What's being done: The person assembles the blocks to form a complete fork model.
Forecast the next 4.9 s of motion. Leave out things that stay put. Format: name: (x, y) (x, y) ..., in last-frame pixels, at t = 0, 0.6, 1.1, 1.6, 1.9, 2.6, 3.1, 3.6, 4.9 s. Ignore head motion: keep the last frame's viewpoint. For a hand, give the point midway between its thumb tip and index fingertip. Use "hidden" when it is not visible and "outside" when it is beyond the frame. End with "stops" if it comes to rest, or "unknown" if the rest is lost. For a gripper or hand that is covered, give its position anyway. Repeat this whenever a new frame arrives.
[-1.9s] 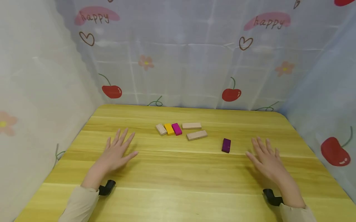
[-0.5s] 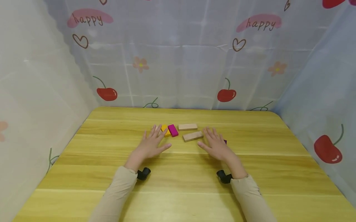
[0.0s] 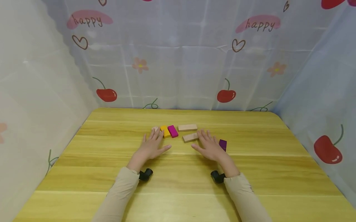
long wooden block: (192, 137) (192, 137) (191, 136) (193, 138) (191, 144) (186, 160) (186, 163) hidden (186, 165)
right hand: (196, 137) (194, 134) (193, 135) (195, 136) (192, 143) (186, 158) (185, 162) unknown

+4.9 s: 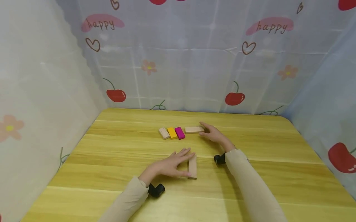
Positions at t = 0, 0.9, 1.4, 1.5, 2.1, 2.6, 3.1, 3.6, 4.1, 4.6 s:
long wooden block: (195, 129) (195, 130) (198, 131) (197, 133) (194, 148) stops
right hand: (201, 127) (203, 130) (205, 132) (205, 134) (201, 149) (201, 151) (202, 152) (196, 157) (195, 161) unknown

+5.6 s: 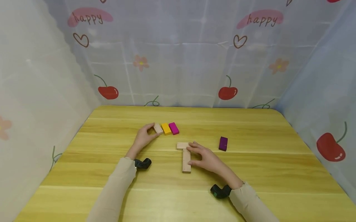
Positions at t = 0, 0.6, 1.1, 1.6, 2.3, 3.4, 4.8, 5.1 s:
short wooden block: (158, 128) (161, 139) (176, 170) (178, 180) (182, 181) (187, 181) stops
left hand: (159, 128) (161, 139) (176, 169) (179, 178) (182, 180) (186, 180) (189, 160) unknown
right hand: (189, 155) (189, 155) (189, 155) (188, 155) (189, 155) (189, 155) (193, 150) (216, 139)

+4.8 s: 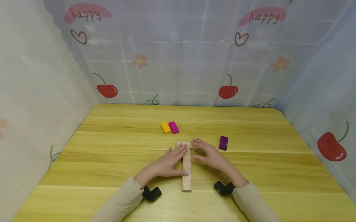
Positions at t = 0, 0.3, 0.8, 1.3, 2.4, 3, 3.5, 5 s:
purple block: (224, 143) (224, 143) (224, 142) (219, 139) (200, 136) stops
right hand: (193, 149) (217, 138) (225, 142) (221, 138) (202, 134) stops

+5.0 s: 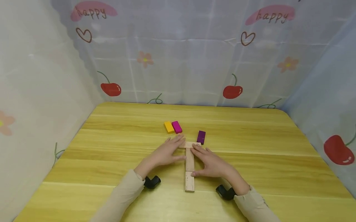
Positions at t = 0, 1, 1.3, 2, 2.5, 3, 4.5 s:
magenta block: (177, 127) (177, 128) (179, 128) (188, 133) stops
left hand: (187, 146) (180, 128) (181, 128) (190, 133) (190, 132) (190, 133) (170, 126)

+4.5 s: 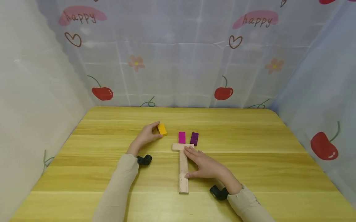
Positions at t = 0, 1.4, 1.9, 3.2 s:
yellow block: (162, 129) (170, 136) stops
left hand: (163, 128) (171, 136) stops

